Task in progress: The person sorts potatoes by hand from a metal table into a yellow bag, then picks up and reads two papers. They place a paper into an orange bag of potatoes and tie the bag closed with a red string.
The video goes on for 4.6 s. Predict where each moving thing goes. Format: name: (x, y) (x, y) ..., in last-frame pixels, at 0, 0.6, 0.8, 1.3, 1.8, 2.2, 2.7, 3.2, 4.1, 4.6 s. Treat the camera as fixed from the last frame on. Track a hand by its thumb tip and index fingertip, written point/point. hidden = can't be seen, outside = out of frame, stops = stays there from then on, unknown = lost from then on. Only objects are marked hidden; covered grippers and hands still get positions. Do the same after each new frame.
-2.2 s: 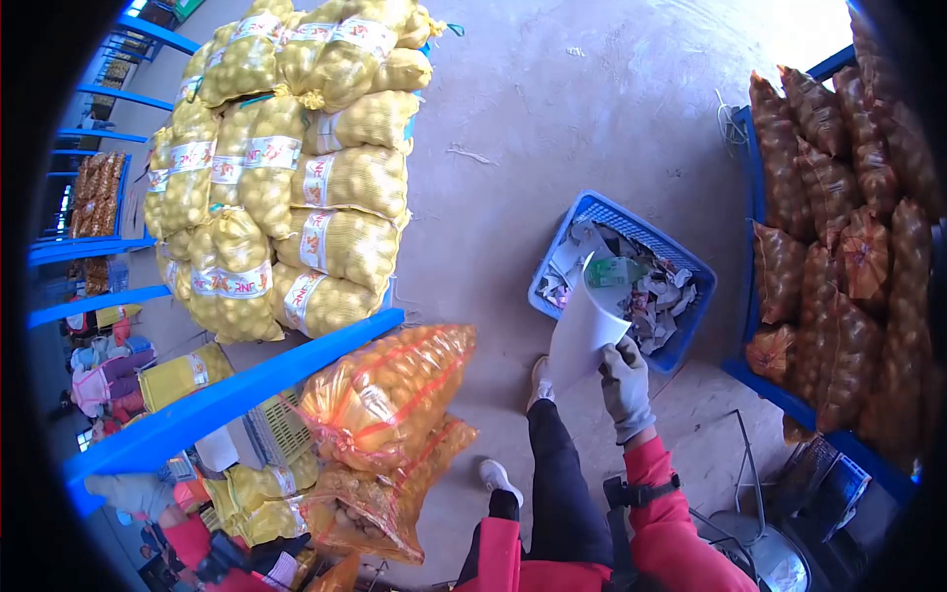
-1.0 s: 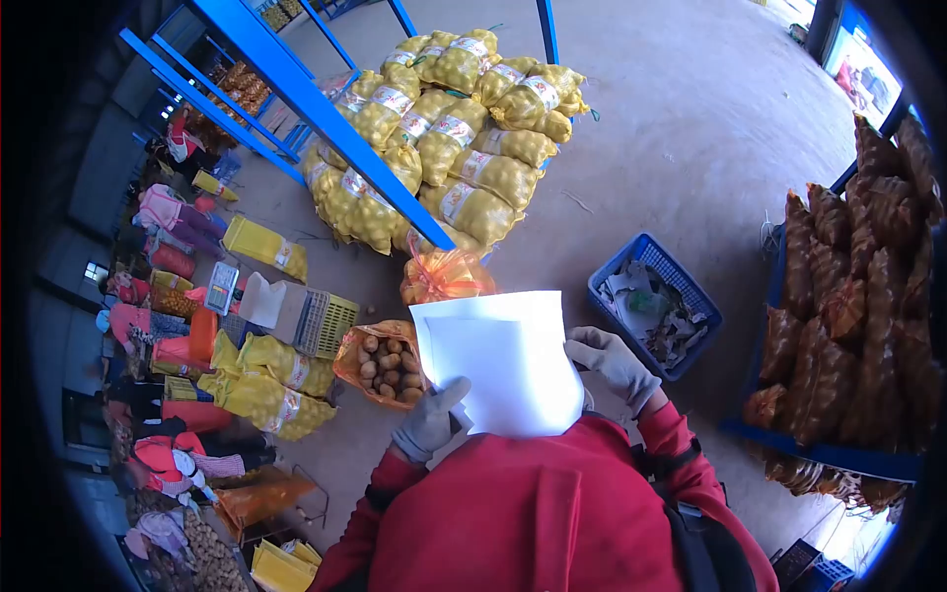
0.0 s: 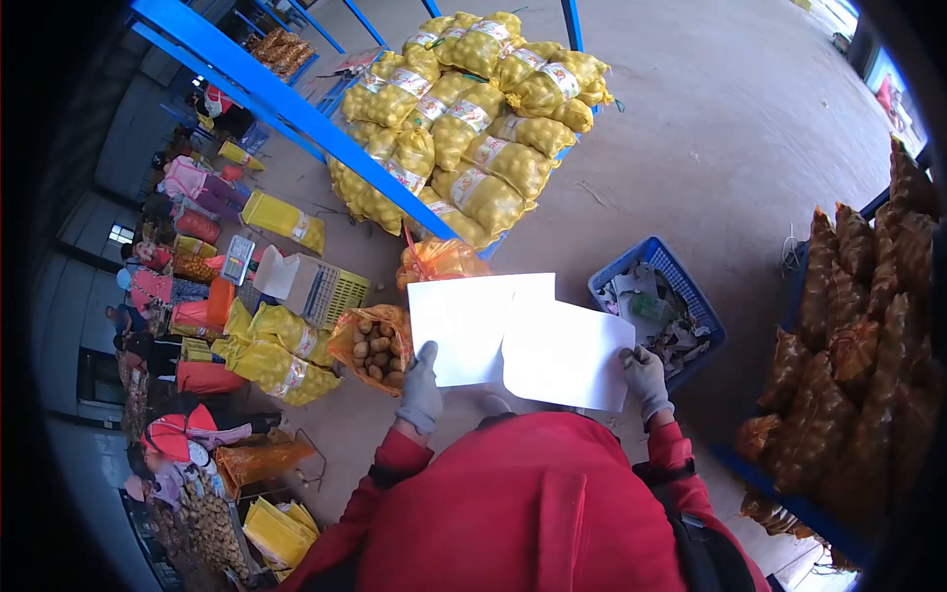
larger white paper sheet: (471, 326) (429, 369) (441, 385) (424, 412) (423, 325) (405, 296) (364, 363) (387, 348) (370, 337) (398, 334)
smaller white paper sheet: (568, 355) (681, 350) (679, 336) (666, 330) (653, 324) (642, 320) stops
orange mesh bag of potatoes: (373, 348) (373, 348) (373, 348) (373, 348) (371, 356) (383, 352) (368, 327) (347, 331) (370, 346) (369, 344)
left hand: (431, 350)/(439, 350) (389, 398)/(398, 392) (401, 410)/(414, 405) (389, 434)/(400, 422) (370, 395)/(364, 376) (375, 400)/(376, 402) (349, 318)/(349, 300) (337, 295)/(340, 282) (349, 349)/(346, 326) (333, 348)/(335, 342)
right hand: (620, 355)/(615, 356) (687, 370)/(683, 365) (674, 351)/(672, 350) (429, 413)/(431, 389) (410, 353)/(420, 347) (389, 317)/(390, 324) (350, 369)/(350, 368) (392, 348)/(394, 349) (347, 387)/(349, 376) (363, 354)/(366, 337)

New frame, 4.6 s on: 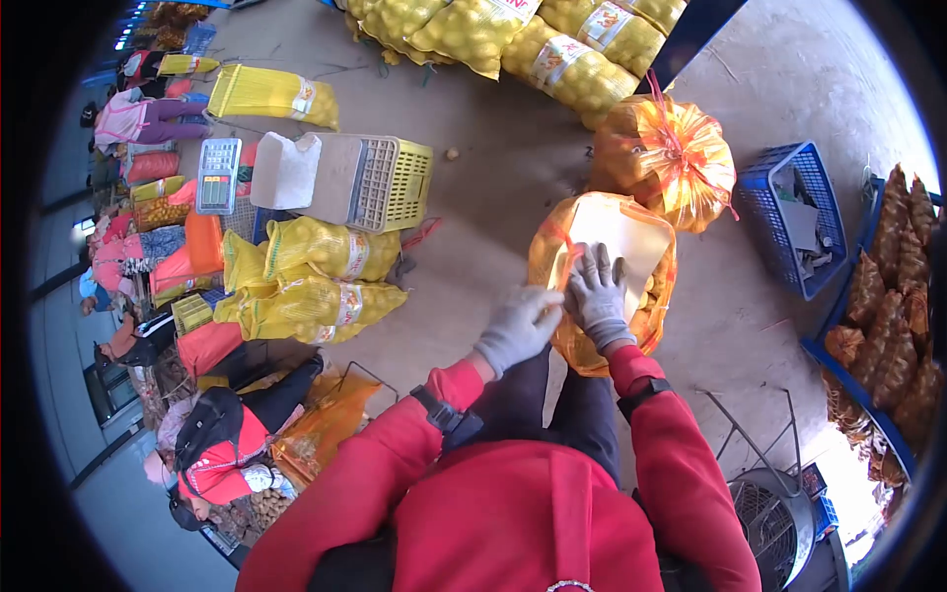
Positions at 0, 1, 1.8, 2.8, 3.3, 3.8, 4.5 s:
larger white paper sheet: (618, 249) (610, 274) (610, 274) hidden hidden hidden hidden
orange mesh bag of potatoes: (604, 281) (607, 275) (635, 272) (606, 294) (601, 290) (606, 268) (565, 263)
left hand: (555, 310)/(557, 296) (625, 289)/(630, 295) (614, 289)/(619, 289) (597, 290)/(598, 318) (585, 267)/(587, 284) (621, 275)/(625, 287) (619, 263)/(626, 275)
right hand: (567, 291)/(569, 262) (661, 324)/(654, 330) (686, 319)/(682, 326) (652, 378)/(658, 360) (596, 271)/(603, 234) (571, 283)/(581, 239) (608, 350)/(619, 315)

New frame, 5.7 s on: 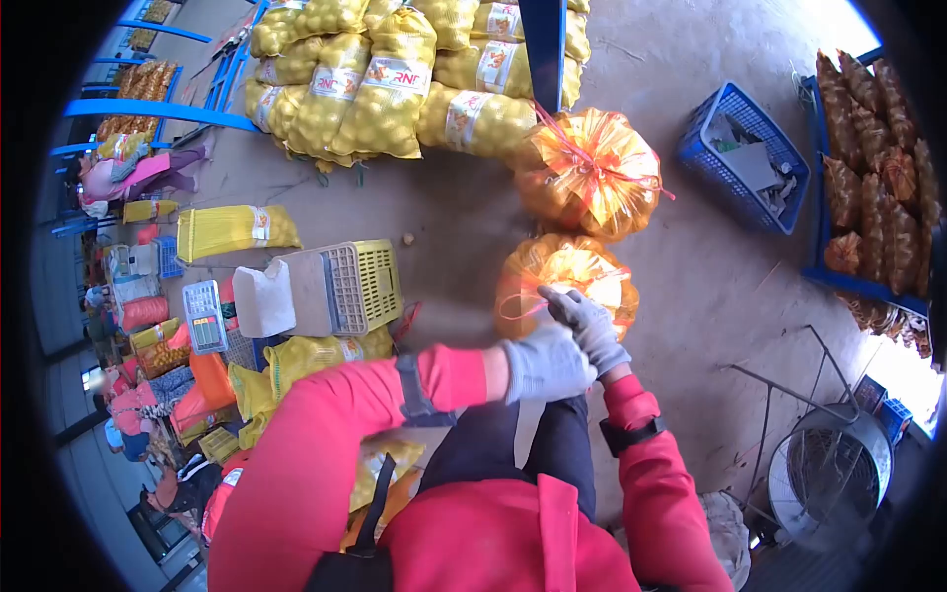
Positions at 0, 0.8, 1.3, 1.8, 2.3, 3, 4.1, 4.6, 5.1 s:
orange mesh bag of potatoes: (567, 284) (565, 289) (572, 293) (577, 300) (577, 297) (577, 310) (562, 312) (555, 292) (560, 290)
red string: (533, 300) (568, 308) (576, 301) (564, 303) (557, 310) (574, 309) (581, 288) (575, 300) (600, 313)
left hand: (569, 370)/(565, 363) (570, 327)/(574, 317) (572, 296)/(577, 311) (551, 224)/(539, 234) (531, 204)/(535, 206) (559, 253)/(574, 245) (582, 258)/(598, 236) (560, 316)/(583, 284) (570, 306)/(586, 283)
right hand: (556, 317)/(543, 288) (581, 321)/(565, 313) (581, 336)/(568, 317) (574, 363)/(574, 356) (540, 355)/(539, 341) (611, 347)/(598, 335) (565, 312)/(563, 316) (569, 311)/(564, 305) (581, 312)/(575, 304)

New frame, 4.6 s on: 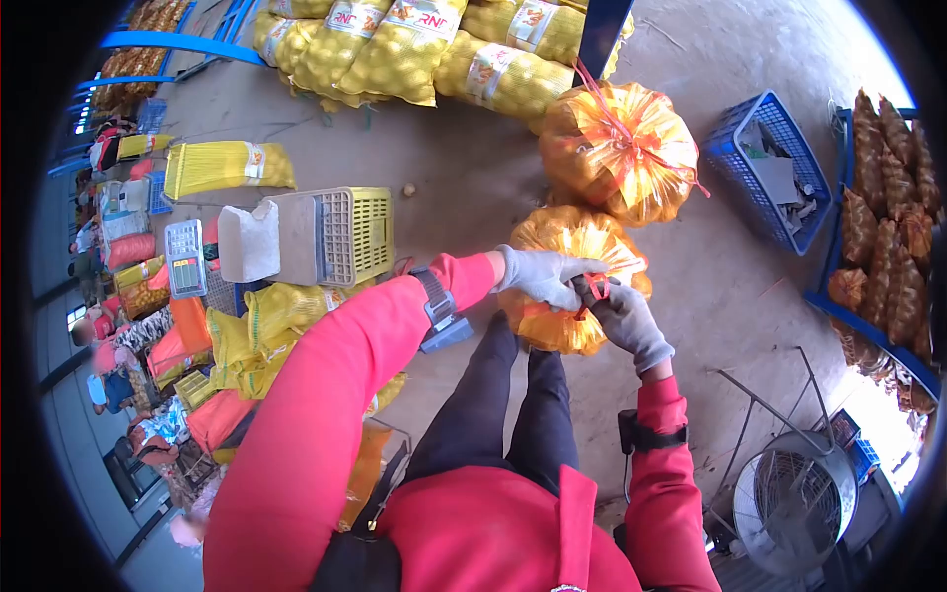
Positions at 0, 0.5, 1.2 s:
red string: (593, 287) (617, 306) (573, 290)
left hand: (576, 304)/(604, 272) (584, 292)/(606, 269) (588, 212)/(591, 195)
right hand: (585, 299)/(580, 290) (598, 302)/(593, 292) (567, 341)/(562, 342)

